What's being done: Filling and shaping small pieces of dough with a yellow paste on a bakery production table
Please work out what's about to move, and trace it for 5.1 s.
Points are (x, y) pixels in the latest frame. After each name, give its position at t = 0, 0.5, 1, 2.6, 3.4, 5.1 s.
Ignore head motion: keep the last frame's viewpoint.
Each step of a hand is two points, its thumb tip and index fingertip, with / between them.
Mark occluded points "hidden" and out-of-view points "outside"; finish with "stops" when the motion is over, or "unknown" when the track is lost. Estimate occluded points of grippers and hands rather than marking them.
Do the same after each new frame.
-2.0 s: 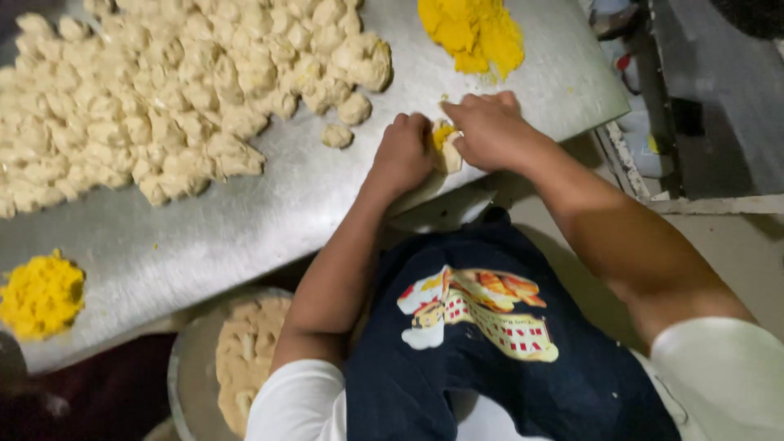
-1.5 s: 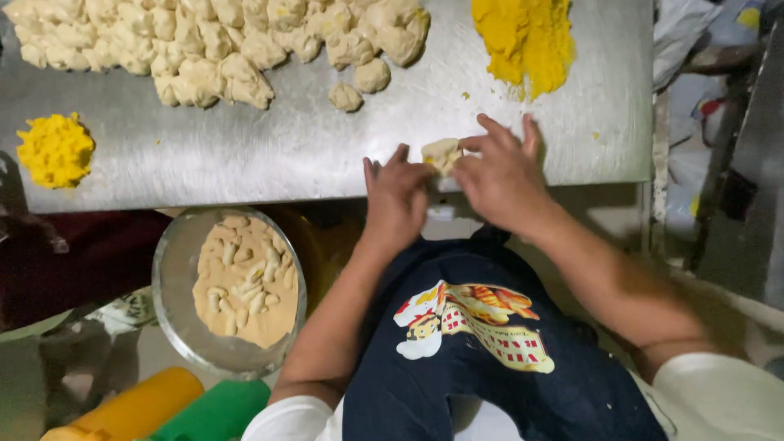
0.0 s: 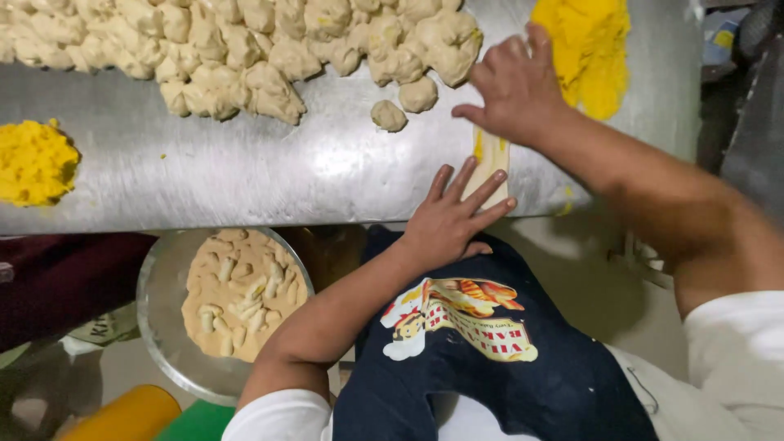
small dough piece: (489, 165) (480, 202) (478, 203) hidden hidden hidden
small dough piece: (388, 116) (388, 116) (388, 116) (384, 103) (385, 115) (468, 148)
large lump of yellow paste: (586, 47) (586, 47) (586, 47) (564, 46) (585, 94) (544, 9)
left hand: (483, 254)/(513, 203) (449, 218)/(463, 186) (470, 199)/(466, 173) (397, 134)/(397, 114) (399, 129)/(394, 109) (479, 155)/(486, 131)
right hand: (452, 114)/(483, 83) (458, 245)/(468, 197) (480, 209)/(514, 193) outside (567, 106)/(597, 25) outside

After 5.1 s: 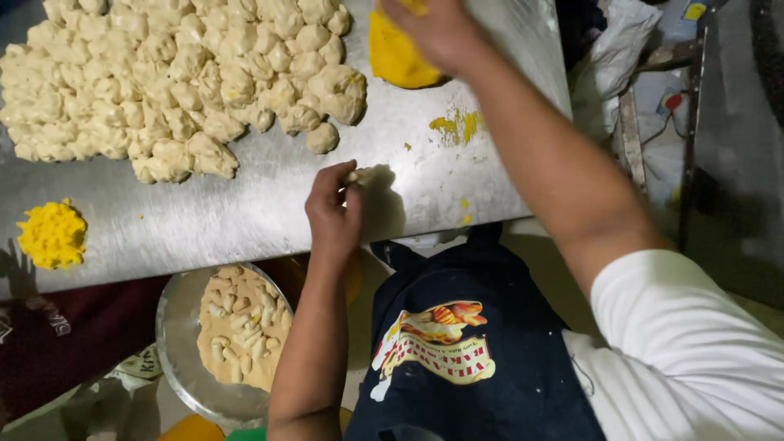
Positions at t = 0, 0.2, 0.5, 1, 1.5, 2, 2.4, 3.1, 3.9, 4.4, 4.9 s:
small dough piece: (359, 178) (366, 166) (380, 191) (363, 199) (386, 181) (381, 196) (366, 197) (374, 199) (383, 200) (375, 224) (250, 270)
large lump of yellow paste: (404, 49) (423, 64) stops
left hand: (349, 186)/(352, 165) (368, 191)/(367, 167) (401, 239)/(394, 202) (359, 189)/(362, 186) (381, 176)/(376, 165) (376, 227)/(358, 193) (380, 248)/(370, 214) (401, 266)/(396, 221) (378, 210)/(376, 184) (364, 246)/(364, 211) (252, 281)/(246, 278)

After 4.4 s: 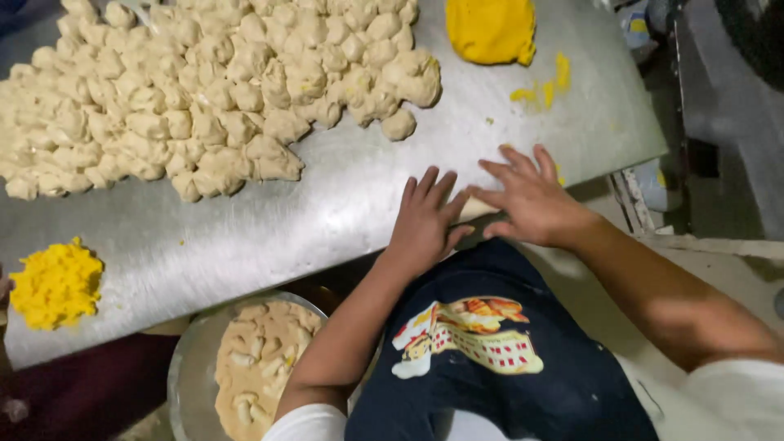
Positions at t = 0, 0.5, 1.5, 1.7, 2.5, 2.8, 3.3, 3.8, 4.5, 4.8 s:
small dough piece: (478, 206) (337, 280) hidden hidden hidden hidden hidden hidden hidden hidden
white plastic dough scraper: hidden hidden hidden hidden (589, 79) (554, 132) (673, 129) (526, 185) (541, 28) (601, 32)
left hand: (472, 229)/(467, 193) (344, 290)/(333, 290) (227, 438)/outside (245, 332)/(206, 369) (307, 233)/(263, 239) (369, 220)/(326, 227) (394, 216)/(347, 214) (403, 234)/(367, 214) (402, 224)/(359, 211) (398, 216)/(359, 209)
right hand: (485, 239)/(474, 194) outside unknown

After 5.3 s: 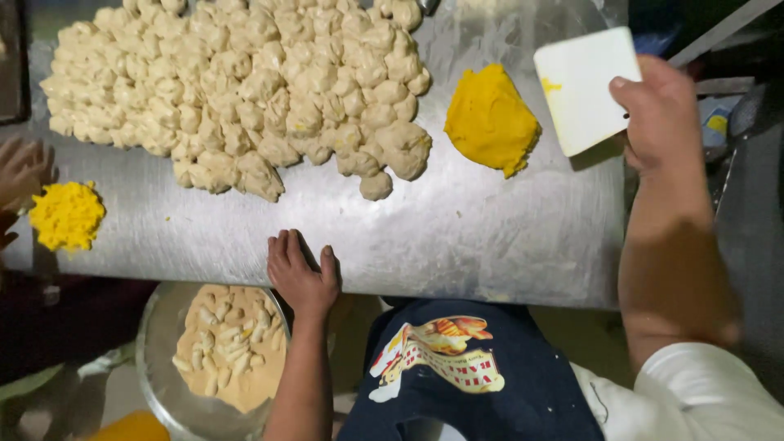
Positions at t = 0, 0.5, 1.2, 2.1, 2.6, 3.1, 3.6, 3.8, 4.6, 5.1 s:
small dough piece: hidden hidden hidden (449, 244) (452, 253) (449, 258) (444, 264) (434, 262) (440, 275) (441, 262)
white plastic dough scraper: (588, 89) hidden hidden hidden hidden hidden hidden hidden outside outside
left hand: (327, 250)/(292, 232) (315, 264)/(303, 242) (405, 165)/(405, 167) (468, 299)/(461, 247) (438, 255)/(443, 218) (435, 292)/(450, 274) (443, 274)/(429, 259) (435, 332)/(430, 286) (464, 340)/(474, 311) (461, 301)/(469, 287)
right hand: (613, 84)/(609, 62) (524, 57)/(532, 50) (491, 164)/(533, 126) (471, 217)/(499, 213) (453, 296)/(468, 287) (467, 294)/(461, 264) (457, 259)/(457, 219) (477, 261)/(469, 244) (455, 272)/(447, 235) (409, 236)/(431, 225)

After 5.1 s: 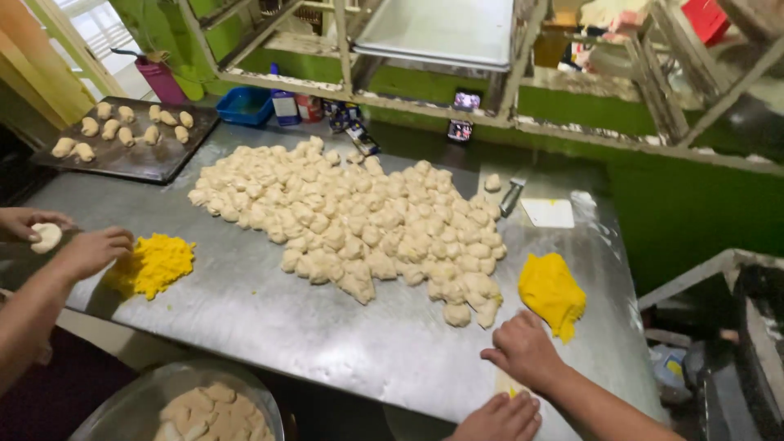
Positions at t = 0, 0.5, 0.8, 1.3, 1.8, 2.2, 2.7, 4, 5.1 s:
small dough piece: (510, 385) (510, 413) (521, 387) (497, 423) hidden hidden hidden hidden hidden
small dough piece: (457, 315) (457, 315) (457, 315) (457, 315) (457, 315) (460, 308) (454, 301) (529, 381) (527, 390)
left hand: (527, 429)/(536, 414) (141, 294)/(149, 277) (516, 389)/(514, 379) (499, 428)/(492, 414) (202, 412)/(176, 419) (469, 350)/(473, 318) (464, 317)/(465, 313) (516, 386)/(521, 344) (531, 404)/(518, 385)
right hand: (481, 355)/(503, 348) (517, 378)/(517, 357) (523, 397)/(531, 377) outside/(501, 428) (532, 383)/(562, 352) (570, 323)/(599, 302) (583, 307)/(590, 289) (533, 415)/(543, 400) (546, 390)/(555, 359)

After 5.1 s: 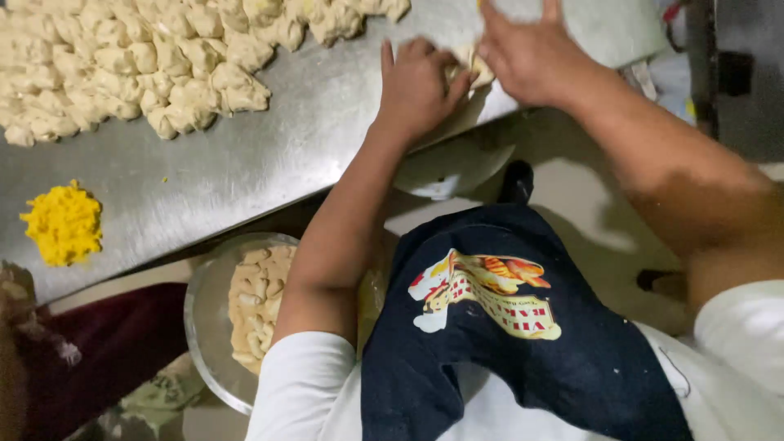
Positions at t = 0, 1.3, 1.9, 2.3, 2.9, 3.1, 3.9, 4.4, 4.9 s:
small dough piece: (472, 67) (455, 88) (480, 110) (353, 218) hidden hidden hidden hidden hidden
small dough piece: hidden hidden hidden hidden (326, 11) outside (451, 40) (448, 30) (465, 43)
left hand: (472, 79)/(455, 69) (452, 135)/(432, 94) (468, 127)/(451, 96) (358, 235)/(347, 234) (378, 40)/(335, 6) (344, 10)/outside (481, 89)/(469, 44) (501, 49)/(472, 60) (481, 35)/(462, 37)
right hand: (485, 50)/(483, 3) (451, 100)/(438, 32) (476, 121)/(491, 66) (518, 46)/outside outside outside outside outside (452, 25)/(455, 15)

